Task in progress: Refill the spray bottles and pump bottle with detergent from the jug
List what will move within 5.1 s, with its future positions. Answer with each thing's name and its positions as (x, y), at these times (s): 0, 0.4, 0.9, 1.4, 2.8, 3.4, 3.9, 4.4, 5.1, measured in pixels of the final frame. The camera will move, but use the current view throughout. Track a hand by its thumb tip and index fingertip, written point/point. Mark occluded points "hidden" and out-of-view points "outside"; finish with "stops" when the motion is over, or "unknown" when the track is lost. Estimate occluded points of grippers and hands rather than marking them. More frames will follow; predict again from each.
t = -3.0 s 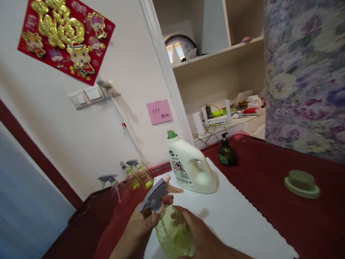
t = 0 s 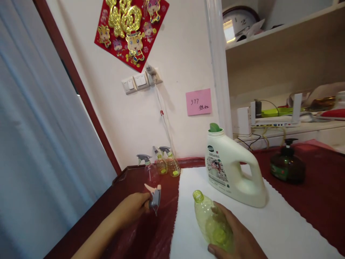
yellow-green spray bottle body: (212, 223) (210, 223) (209, 217) (208, 208) (196, 199) (197, 202) stops
grey and pink spray head with tube: (155, 198) (155, 203) (155, 197) (153, 206) stops
pale green detergent jug: (232, 168) (232, 168) (232, 168) (232, 168) hidden (241, 187) (254, 205) (255, 201) (262, 194)
left hand: (146, 206)/(147, 210) (149, 210)/(149, 214) (161, 202)/(163, 188) (220, 217)/(205, 184) (201, 214)/(192, 189) (202, 217)/(194, 191) stops
right hand: (217, 245)/(213, 204) (217, 248)/(211, 204) (215, 246)/(212, 200) (212, 241)/(215, 195) unknown

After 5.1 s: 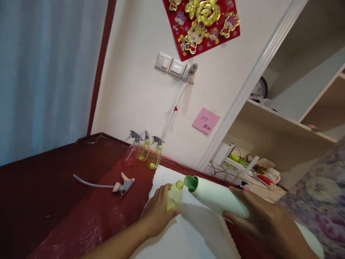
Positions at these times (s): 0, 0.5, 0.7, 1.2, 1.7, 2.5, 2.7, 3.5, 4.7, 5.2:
pale green detergent jug: (240, 209) (241, 206) (240, 206) (240, 205) (241, 204) (242, 203) (242, 204) (246, 203) (251, 202) (252, 201)
right hand: (228, 211)/(230, 191) (228, 208)/(229, 190) (227, 207)/(228, 189) (227, 208)/(229, 190) (228, 206)/(229, 188) (227, 205)/(228, 187) (228, 205)/(229, 187) (233, 205)/(232, 186) (238, 206)/(238, 187) (239, 205)/(238, 185)

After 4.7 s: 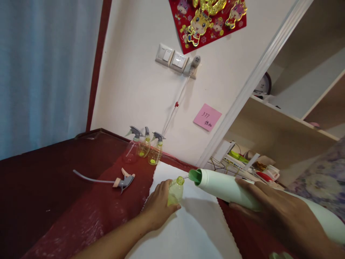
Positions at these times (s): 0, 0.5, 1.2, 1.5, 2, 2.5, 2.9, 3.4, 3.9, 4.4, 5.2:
pale green detergent jug: (252, 199) (254, 198) (255, 196) (256, 196) (256, 197) (257, 197) (258, 197) (258, 197) (252, 200) (228, 190) (203, 174)
left hand: (177, 205)/(172, 183) (177, 206)/(172, 183) (176, 205)/(172, 183) (176, 205)/(172, 183) (176, 205)/(172, 183) (177, 205)/(172, 182) (176, 205)/(172, 182) (176, 205)/(172, 183) (176, 204)/(172, 182) (176, 203)/(171, 182) (175, 199)/(168, 179)
right hand: (240, 202)/(239, 184) (241, 201)/(240, 182) (242, 200)/(242, 182) (243, 199)/(242, 182) (244, 197)/(242, 181) (245, 197)/(244, 181) (249, 198)/(244, 180) (248, 196)/(244, 180) (238, 204)/(239, 184) (227, 177)/(232, 170) (217, 168)/(221, 166)

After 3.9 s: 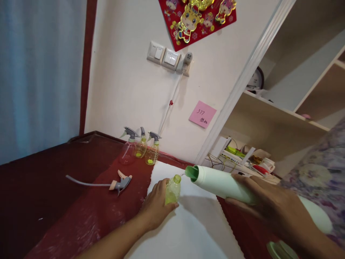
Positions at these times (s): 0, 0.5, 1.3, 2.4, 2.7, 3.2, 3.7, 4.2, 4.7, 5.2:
grey and pink spray head with tube: (122, 183) (122, 183) (122, 183) (122, 183) (122, 183) (123, 183) (123, 173) (175, 108) (186, 134) (186, 130)
pale green detergent jug: (247, 194) (227, 184) (209, 170) (237, 174) stops
left hand: (174, 203)/(170, 182) (174, 202)/(169, 181) (173, 198)/(165, 178) (163, 200)/(162, 174) (130, 166)/(127, 165) (121, 186)/(123, 183) (120, 178)/(123, 173) (185, 122)/(180, 118) (197, 144)/(189, 137) (196, 142)/(189, 138)
right hand: (233, 199)/(234, 179) (223, 173)/(227, 166) (213, 165)/(217, 163) (172, 195)/(178, 175) (170, 196)/(177, 176) stops

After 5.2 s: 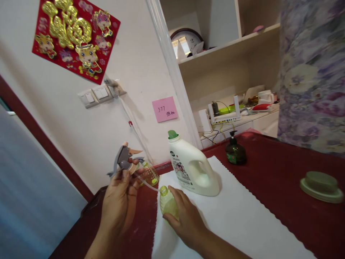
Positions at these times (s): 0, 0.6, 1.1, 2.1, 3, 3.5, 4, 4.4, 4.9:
grey and pink spray head with tube: (123, 159) (157, 180) (158, 180) (157, 185) (158, 187) stops
left hand: (132, 166)/(131, 163) (162, 188)/(161, 181) (164, 187)/(163, 180) (163, 187)/(163, 178) (167, 192)/(163, 182) (163, 188)/(164, 183) (167, 187)/(162, 176) stops
right hand: (168, 215)/(168, 187) (169, 215)/(168, 187) (169, 215)/(168, 188) (160, 183)/(150, 182) (159, 187)/(155, 189) (160, 187)/(156, 189) (161, 189)/(153, 190) (160, 191)/(154, 191) (161, 189)/(157, 190)

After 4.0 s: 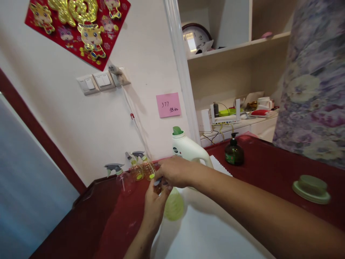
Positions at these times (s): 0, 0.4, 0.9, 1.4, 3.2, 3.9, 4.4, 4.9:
grey and pink spray head with tube: (159, 182) (159, 182) (159, 183) (159, 182) (159, 183) (160, 183) (165, 175) (163, 181)
left hand: (171, 182)/(164, 171) (170, 181)/(165, 174) (173, 183)/(166, 171) (172, 182)/(165, 170) (171, 185)/(168, 173) (168, 185)/(170, 179) (161, 183)/(166, 177) (156, 183)/(158, 182)
right hand: (165, 183)/(156, 184) (164, 185)/(157, 185) (164, 183)/(159, 184) (163, 184)/(159, 183) (163, 184)/(159, 184) (161, 182)/(159, 184) (181, 207)/(182, 196) unknown

